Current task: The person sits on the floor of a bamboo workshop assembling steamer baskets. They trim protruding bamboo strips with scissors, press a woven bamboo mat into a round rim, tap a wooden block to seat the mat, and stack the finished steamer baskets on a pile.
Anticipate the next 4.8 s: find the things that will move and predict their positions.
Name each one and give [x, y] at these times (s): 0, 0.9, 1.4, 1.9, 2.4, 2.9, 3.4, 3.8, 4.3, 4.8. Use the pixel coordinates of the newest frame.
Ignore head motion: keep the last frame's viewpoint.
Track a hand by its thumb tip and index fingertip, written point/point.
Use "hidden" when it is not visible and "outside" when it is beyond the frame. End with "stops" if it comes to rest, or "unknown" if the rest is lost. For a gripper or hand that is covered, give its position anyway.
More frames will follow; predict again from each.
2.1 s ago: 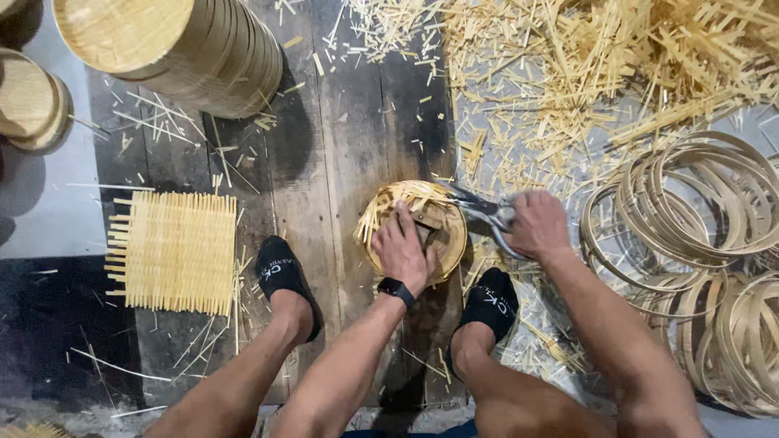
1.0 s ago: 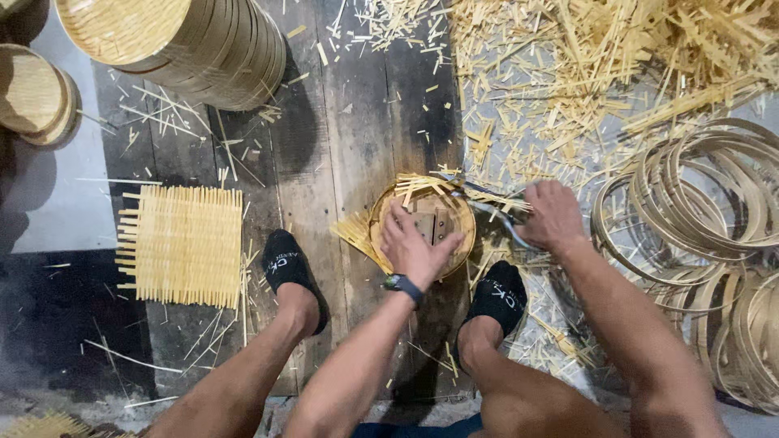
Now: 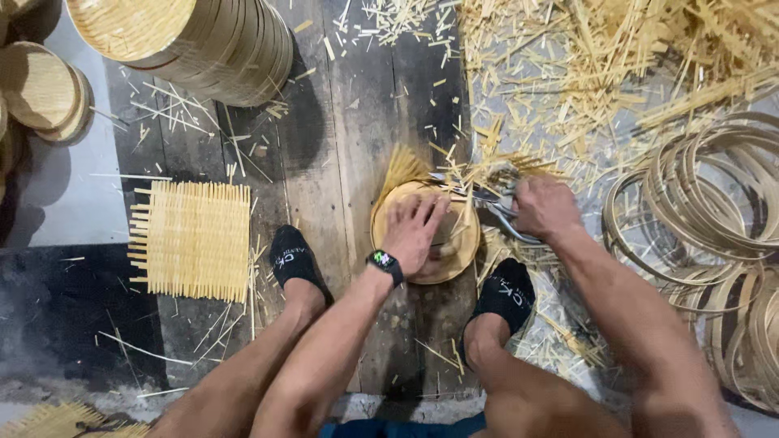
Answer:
large metal scissors: [484, 197] [491, 195] [490, 190] [479, 191] [530, 181] [553, 154] stops
round woven bamboo steamer basket: [425, 230] [426, 227] [427, 227] [424, 229] [423, 229] [430, 240] [434, 242] [430, 242] [437, 225] [439, 223]
left hand: [448, 249]/[436, 190] [442, 261]/[436, 194] [419, 263]/[452, 203] [413, 250]/[455, 222] [424, 255]/[451, 218] [441, 191]/[433, 187] [416, 182]/[411, 178] [389, 223]/[383, 221] [404, 256]/[411, 251] [416, 263]/[411, 249]
right hand: [514, 205]/[526, 191] [515, 198]/[526, 189] [513, 205]/[530, 187] [508, 200]/[521, 185] [541, 190]/[552, 178] [481, 218]/[490, 214] [476, 235]/[483, 237] [478, 243]/[478, 243] [478, 250]/[472, 258] [478, 250]/[474, 254]

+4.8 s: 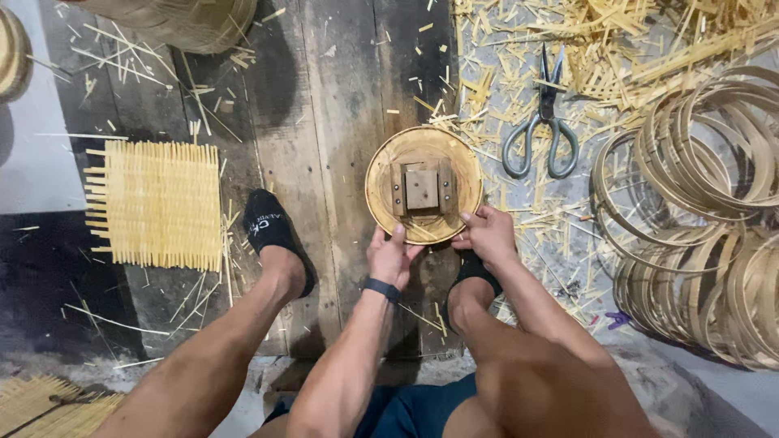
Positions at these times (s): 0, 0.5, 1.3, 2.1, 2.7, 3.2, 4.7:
round wooden mold with block handle: [422, 186] [426, 183] [446, 187] [468, 224] [475, 219] [476, 220] [414, 158]
round woven bamboo steamer basket: [424, 185] [415, 164] [417, 159] [384, 123] outside outside outside
woven bamboo mat: [161, 204] [161, 204] [161, 204] [161, 204] [161, 204] [161, 204] [160, 185]
left hand: [399, 226]/[395, 212] [382, 206]/[375, 179] [374, 132]/[377, 138] [396, 196]/[405, 169] outside outside [227, 202]/[189, 196]
right hand: [463, 212]/[459, 217] [456, 194]/[465, 173] [457, 200]/[449, 184] [499, 239]/[483, 219] [503, 235]/[487, 213] [504, 235]/[489, 213] [475, 198]/[462, 206]

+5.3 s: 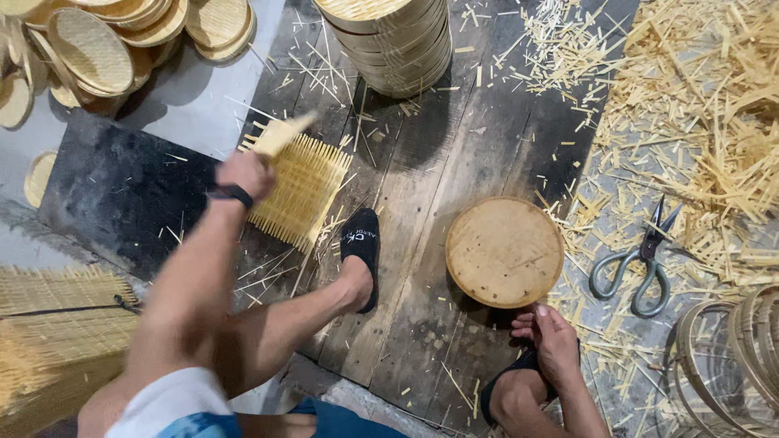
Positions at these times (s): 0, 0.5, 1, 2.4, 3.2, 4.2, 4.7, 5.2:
woven bamboo mat: [280, 136] [506, 257] [505, 263] stops
thin bamboo rim hoop: hidden hidden hidden outside outside [530, 312] [533, 302] [521, 263]
left hand: [273, 170]/[265, 170] [458, 310]/[486, 290] [442, 243]/[435, 233] [496, 261]/[491, 227] [562, 308]/[582, 319] [485, 216]/[476, 238] [486, 209]/[476, 234] [447, 201]/[467, 203]
right hand: [542, 309]/[527, 309] [584, 290]/[562, 283] [550, 297]/[556, 288] outside [646, 353]/[679, 344] [624, 253]/[590, 262] [659, 264]/[630, 294] [617, 273]/[598, 257]

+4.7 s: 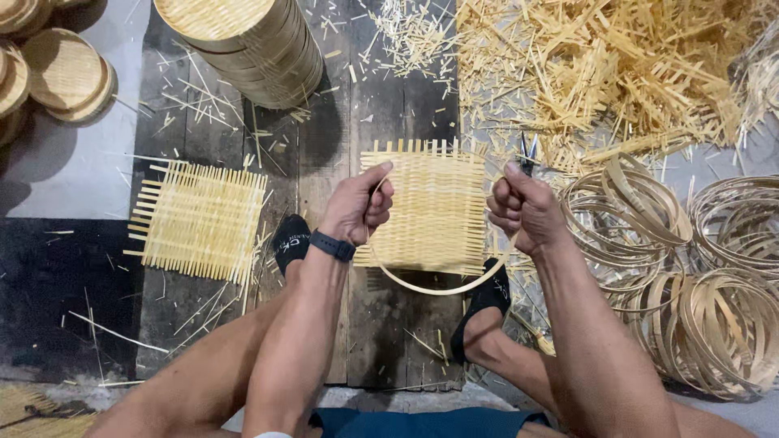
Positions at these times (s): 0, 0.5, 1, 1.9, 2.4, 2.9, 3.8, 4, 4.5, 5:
thin bamboo rim hoop: [443, 227] [426, 203] [421, 213] [420, 221] [422, 221] [428, 219] [424, 218] [421, 219] stops
left hand: [384, 167]/[383, 189] [351, 172]/[368, 169] [368, 201]/[365, 197] [370, 223]/[363, 218] [372, 226]/[366, 219] [419, 176]/[418, 169] [415, 172]/[411, 178] [416, 171]/[406, 181] [413, 176]/[397, 170] [374, 200]/[374, 206]
right hand: [513, 163]/[504, 194] [493, 184]/[479, 180] [471, 209]/[477, 196] [471, 214]/[475, 208] [473, 217]/[478, 214] [396, 276]/[402, 232] [434, 173]/[432, 174] [443, 172]/[447, 176] [427, 166]/[430, 177] [384, 176]/[403, 184]

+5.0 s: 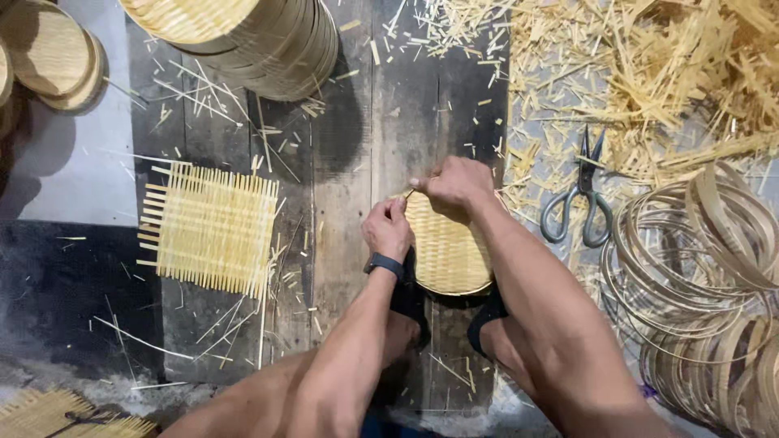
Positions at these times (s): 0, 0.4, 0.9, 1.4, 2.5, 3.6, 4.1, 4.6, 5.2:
large metal scissors: [583, 186] [583, 186] [583, 186] [561, 211] [527, 252] [542, 260] [527, 234] [513, 225] [525, 225]
round wooden mold with block handle: hidden hidden [471, 213] [446, 227] [435, 234] [435, 232] [455, 240] [450, 241] [444, 239]
woven bamboo mat: [450, 241] [453, 234] [466, 220] [444, 224] [433, 237] [433, 233] [453, 240] [446, 240] [439, 239]
thin bamboo rim hoop: [450, 240] [453, 235] [466, 223] [444, 229] [433, 237] [433, 233] [453, 240] [446, 240] [441, 240]
left hand: [400, 200]/[399, 206] [417, 183]/[399, 172] [444, 252]/[455, 246] [475, 229]/[407, 199] [461, 263]/[439, 204] [443, 255]/[439, 204] [453, 265]/[465, 210] [439, 265]/[469, 217] [467, 269]/[437, 207]
right hand: [412, 183]/[434, 187] [468, 156]/[479, 157] [565, 236]/[581, 233] [536, 233]/[549, 234] [492, 258]/[498, 260] [526, 272]/[551, 265] [534, 249]/[561, 236] [531, 239]/[551, 228] [531, 248]/[553, 221]

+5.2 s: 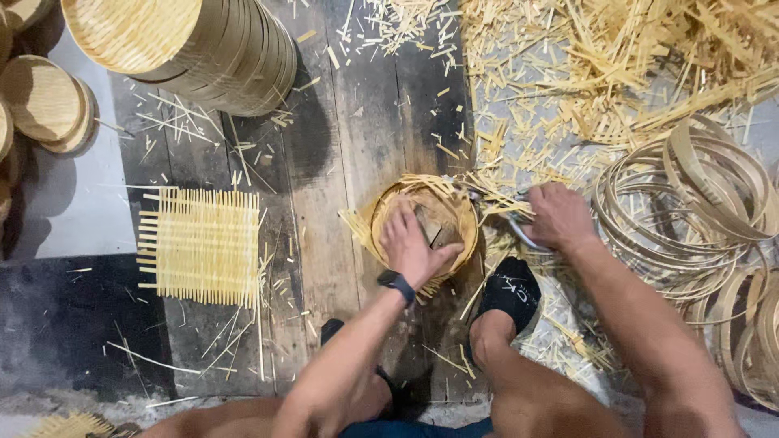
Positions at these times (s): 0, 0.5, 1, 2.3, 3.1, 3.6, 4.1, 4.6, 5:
large metal scissors: [506, 204] [486, 203] [483, 201] [482, 203] [477, 200] [487, 198] [494, 202] [605, 272] [605, 107]
round wooden mold with block handle: [425, 227] [430, 234] [425, 237] [416, 234] [417, 234] [419, 231] [421, 233] [401, 213] [399, 212]
woven bamboo mat: [421, 229] [429, 233] [424, 235] [416, 234] [417, 234] [419, 231] [421, 233] [401, 213] [399, 212]
thin bamboo rim hoop: [424, 229] [430, 234] [425, 237] [416, 234] [417, 234] [419, 231] [421, 233] [401, 213] [399, 212]
left hand: [452, 255]/[413, 197] [434, 264]/[432, 196] [425, 265]/[443, 203] [422, 264]/[440, 205] [430, 269]/[440, 215] [435, 266]/[434, 201] [418, 276]/[450, 218] [433, 226]/[389, 177] [431, 226]/[387, 178]
right hand: [517, 227]/[537, 197] [513, 212]/[530, 194] [506, 210]/[517, 194] [511, 204]/[512, 195] [508, 206]/[513, 197] [503, 204]/[513, 193] [516, 209]/[525, 200] [609, 290]/[627, 275] [603, 126]/[632, 130]

